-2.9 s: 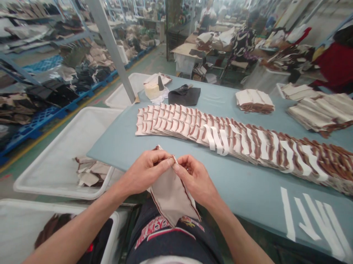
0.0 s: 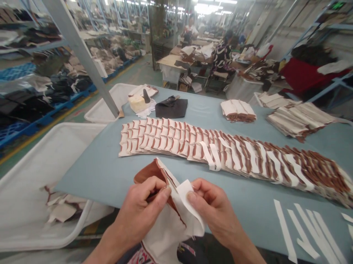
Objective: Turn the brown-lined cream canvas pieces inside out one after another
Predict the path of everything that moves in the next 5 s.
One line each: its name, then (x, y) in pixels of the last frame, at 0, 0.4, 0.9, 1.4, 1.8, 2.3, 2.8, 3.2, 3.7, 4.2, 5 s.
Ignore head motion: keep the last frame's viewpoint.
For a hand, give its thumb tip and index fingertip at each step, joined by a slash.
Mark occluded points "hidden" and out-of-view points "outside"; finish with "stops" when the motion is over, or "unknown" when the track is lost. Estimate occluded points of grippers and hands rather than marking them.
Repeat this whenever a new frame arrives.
brown-lined cream canvas piece: (165, 213) (156, 236) (146, 253) (147, 249) (146, 244) (145, 238) (154, 222) (150, 223) (147, 227) (147, 224) (147, 232)
white fabric strip: (190, 203) (182, 216) (172, 248) (170, 237) (173, 237) (172, 220) (168, 202) (162, 201) (161, 203) (159, 204) (160, 217)
left hand: (168, 188)/(166, 201) (168, 195)/(165, 206) (167, 210)/(154, 222) (164, 198)/(153, 212) (159, 194)/(153, 213) (152, 206)/(153, 219) (153, 197)/(157, 209) (152, 197)/(159, 202) (150, 198)/(156, 205) (151, 200)/(149, 208) (152, 209)/(155, 216)
right hand: (188, 191)/(186, 199) (182, 197)/(183, 210) (162, 205)/(167, 202) (156, 209)/(159, 205) (161, 200)/(163, 206) (173, 191)/(173, 198) (169, 198)/(169, 197) (168, 196)/(166, 194) (167, 200)/(163, 198) (161, 204)/(162, 200) (159, 203)/(160, 213)

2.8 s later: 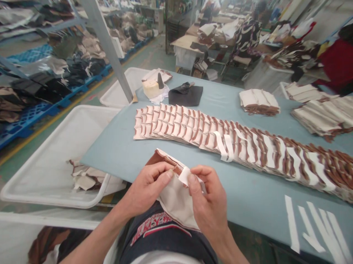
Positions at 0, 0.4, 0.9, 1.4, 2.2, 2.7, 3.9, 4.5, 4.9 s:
brown-lined cream canvas piece: (175, 194) (172, 194) (169, 197) (168, 195) (170, 200) (169, 208) (175, 209) (171, 209) (174, 212)
white fabric strip: (189, 178) (184, 177) (182, 178) (181, 179) (183, 189) (181, 197) (189, 194) (188, 203) (187, 204)
left hand: (175, 172)/(177, 183) (173, 172)/(179, 178) (172, 173)/(176, 181) (172, 175)/(169, 182) (173, 183)/(175, 189) (169, 186)/(172, 193) (183, 177)/(182, 189) (170, 177)/(183, 181) (168, 180)/(182, 184)
right hand: (189, 175)/(188, 174) (188, 174)/(185, 172) (187, 177)/(182, 175) (181, 180)/(181, 177) (180, 178)/(180, 187) (172, 181)/(179, 188) (181, 189)/(180, 163) (183, 183)/(198, 187) (177, 189)/(188, 189)

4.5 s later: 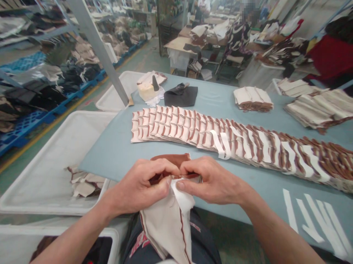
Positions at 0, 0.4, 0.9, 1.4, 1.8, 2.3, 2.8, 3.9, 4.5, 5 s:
brown-lined cream canvas piece: (167, 209) (170, 211) (164, 214) (165, 216) (176, 219) (170, 221) (162, 219) (160, 207) (156, 211) (144, 208)
white fabric strip: (184, 202) (183, 203) (177, 202) (186, 212) (194, 220) (188, 225) (182, 219) (176, 198) (170, 203) (149, 203)
left hand: (165, 177)/(179, 180) (164, 180)/(177, 184) (163, 185)/(175, 184) (178, 177)/(160, 194) (180, 199)/(170, 204) (180, 206)/(170, 208) (182, 213)/(161, 210) (169, 176)/(153, 186) (167, 176)/(153, 188) (136, 152)/(127, 169)
right hand: (178, 182)/(194, 186) (173, 189)/(184, 189) (174, 178)/(179, 188) (188, 188)/(184, 194) (195, 197)/(191, 202) (188, 204)/(184, 208) (184, 199)/(183, 207) (170, 190)/(180, 204) (168, 197)/(175, 215) unknown

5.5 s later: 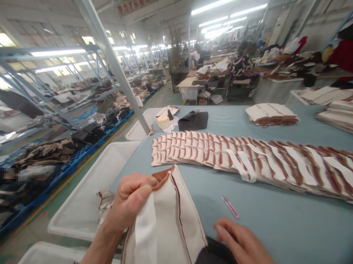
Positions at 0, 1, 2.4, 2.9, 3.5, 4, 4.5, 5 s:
brown-lined cream canvas piece: (168, 220) (174, 227) (200, 246) outside outside (210, 263) (204, 258) (207, 262)
white fabric strip: (146, 231) (155, 227) (165, 236) (169, 258) outside hidden hidden hidden
left hand: (151, 184)/(135, 205) (151, 178)/(150, 194) (174, 191)/(168, 202) (196, 211)/(203, 220) (205, 223)/(201, 232) (203, 215)/(200, 227) (198, 212)/(194, 221) (199, 217)/(203, 231)

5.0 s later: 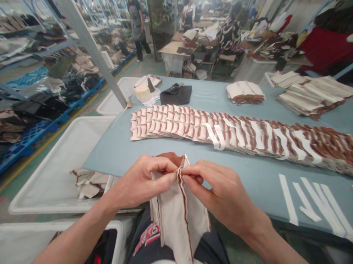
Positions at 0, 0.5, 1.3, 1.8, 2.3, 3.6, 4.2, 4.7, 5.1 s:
brown-lined cream canvas piece: (178, 207) (178, 210) (173, 201) (176, 192) (172, 186) (186, 189) (192, 191) (184, 197) (180, 203)
pink thread snips: hidden hidden (203, 168) (209, 161) (186, 181) (212, 157) (215, 168) stops
left hand: (174, 175)/(176, 186) (177, 178)/(180, 189) (167, 171)/(167, 182) (172, 171)/(171, 179) (173, 165)/(169, 176) (178, 173)/(178, 181) (184, 175)/(187, 187) (172, 176)/(175, 187) (169, 183)/(169, 195)
right hand: (185, 174)/(181, 180) (190, 176)/(189, 184) (203, 170)/(205, 167) (205, 161)/(208, 175) (183, 188)/(202, 202) (209, 159)/(212, 168) (206, 162)/(205, 152) (183, 174)/(182, 175) (180, 178)/(185, 182)

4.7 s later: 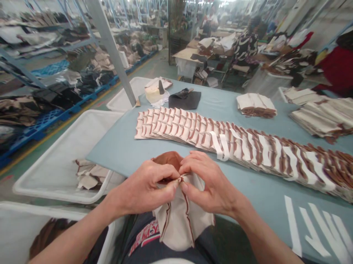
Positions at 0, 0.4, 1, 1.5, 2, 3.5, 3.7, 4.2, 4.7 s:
brown-lined cream canvas piece: (182, 205) (177, 211) (178, 233) (179, 236) (173, 239) (183, 177) (175, 169) (160, 165) (170, 153)
left hand: (173, 182)/(174, 194) (168, 189)/(167, 201) (177, 222)/(167, 226) (172, 203)/(161, 214) (172, 195)/(162, 210) (179, 166)/(173, 177) (164, 156)/(159, 169) (148, 150)/(145, 162) (160, 141)/(157, 153)
right hand: (184, 181)/(182, 182) (180, 185)/(185, 190) (173, 214)/(188, 217) (182, 208)/(185, 209) (174, 201)/(188, 207) (208, 160)/(208, 167) (200, 163)/(200, 170) (176, 171)/(177, 171) (212, 147)/(214, 147)

